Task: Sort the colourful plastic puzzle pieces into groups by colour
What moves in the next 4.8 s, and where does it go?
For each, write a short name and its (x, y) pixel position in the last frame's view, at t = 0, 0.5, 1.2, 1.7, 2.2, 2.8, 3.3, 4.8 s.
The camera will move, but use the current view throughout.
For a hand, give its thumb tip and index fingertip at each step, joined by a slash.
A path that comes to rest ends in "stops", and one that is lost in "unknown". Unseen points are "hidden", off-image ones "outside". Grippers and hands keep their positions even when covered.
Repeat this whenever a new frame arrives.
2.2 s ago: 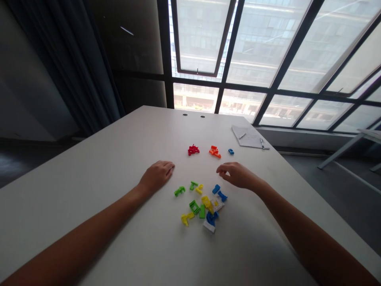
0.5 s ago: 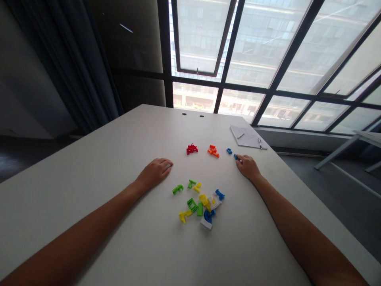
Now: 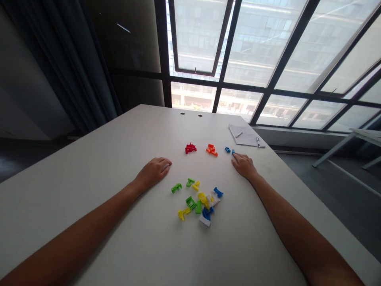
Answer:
blue puzzle piece: (218, 192) (218, 192) (218, 190) (224, 166) (228, 154) stops
blue puzzle piece: (207, 213) (207, 213) (207, 213) (207, 213) (207, 213) (207, 213) (208, 213) (235, 160)
right hand: (233, 160)/(233, 154) (233, 160)/(233, 155) (222, 199)/(216, 191) (225, 168)/(225, 166) (231, 162)/(230, 155) (213, 179)/(210, 181) (216, 215)/(207, 212) (238, 158)/(239, 161)

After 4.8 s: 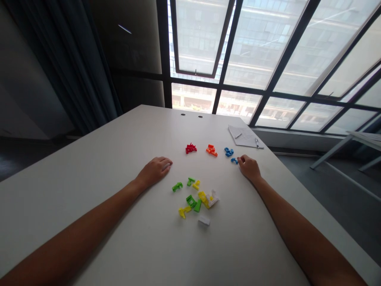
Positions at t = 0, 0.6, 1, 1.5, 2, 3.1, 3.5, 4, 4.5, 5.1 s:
yellow puzzle piece: (196, 184) (196, 184) (196, 184) (196, 184) (198, 185) (216, 165) (214, 164) (210, 162) stops
right hand: (238, 159)/(239, 161) (236, 162)/(236, 157) (236, 162)/(235, 161) (210, 183)/(207, 184) (205, 185)/(200, 188) (218, 168)/(217, 158) (220, 168)/(217, 166) (218, 168)/(213, 162) (211, 212)/(196, 197) (204, 212)/(197, 196)

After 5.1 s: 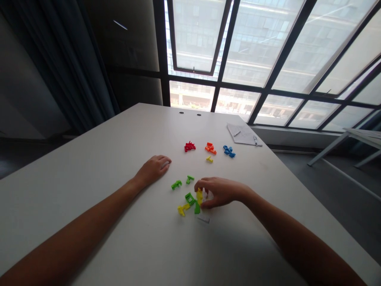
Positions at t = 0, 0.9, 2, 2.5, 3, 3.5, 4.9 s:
yellow puzzle piece: (204, 200) (204, 200) (215, 169) (215, 167) (216, 160) stops
yellow puzzle piece: (199, 195) (196, 192) (196, 192) (196, 192) (196, 192) (196, 192) (214, 168)
right hand: (203, 209)/(196, 193) (206, 205)/(201, 192) (219, 169)/(214, 167) (216, 169)/(217, 166) (217, 165)/(217, 161) (206, 177)/(204, 177) (215, 166)/(215, 165)

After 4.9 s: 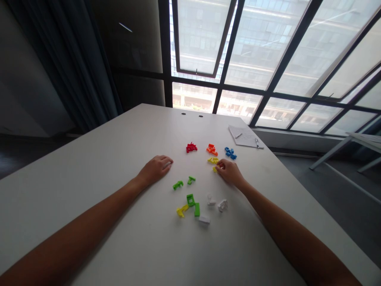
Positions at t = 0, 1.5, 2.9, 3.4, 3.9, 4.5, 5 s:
green puzzle piece: (191, 180) (191, 180) (204, 175) (233, 164) stops
right hand: (217, 167)/(217, 166) (218, 168)/(214, 169) (210, 173)/(207, 172) (237, 164)/(235, 162) (241, 161)/(237, 158) (198, 193)/(190, 191) (226, 161)/(222, 159)

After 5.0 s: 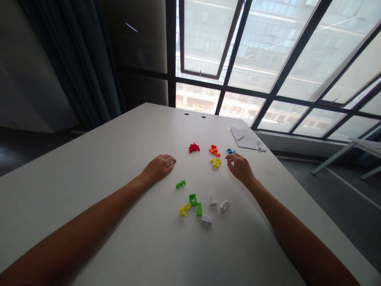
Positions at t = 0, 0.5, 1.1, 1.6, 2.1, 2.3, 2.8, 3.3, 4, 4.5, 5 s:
green puzzle piece: (236, 165) (236, 165) (195, 158) (188, 158) stops
green puzzle piece: (181, 184) (181, 184) (181, 184) (181, 184) (181, 184) (180, 185) (191, 168) (195, 159) (191, 159) stops
green puzzle piece: (193, 199) (193, 199) (193, 199) (193, 199) (193, 199) (193, 199) (193, 199) (193, 199) (193, 199) (193, 197) (192, 166)
right hand: (229, 163)/(224, 161) (238, 166)/(233, 165) (198, 157)/(197, 157) (192, 157)/(190, 156) (181, 181)/(176, 181) (182, 183)/(179, 181) (192, 172)/(190, 167) (192, 161)/(193, 158) (193, 200)/(187, 193) (193, 203)/(185, 196) (191, 170)/(191, 166)

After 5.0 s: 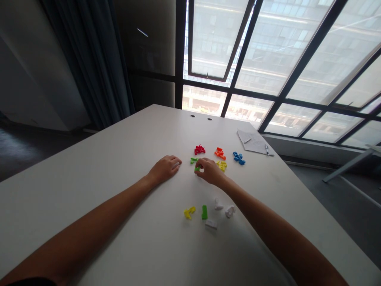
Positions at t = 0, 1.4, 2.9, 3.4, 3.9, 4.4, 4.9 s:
green puzzle piece: (204, 212) (202, 205) (197, 167) stops
white puzzle piece: (218, 205) (218, 205) (218, 205) (231, 177) (241, 170) stops
right hand: (196, 172)/(196, 168) (202, 210)/(200, 203) (217, 205)/(212, 199) (231, 181)/(227, 176) (242, 169)/(242, 168) (243, 172)/(242, 170) (226, 219)/(222, 209)

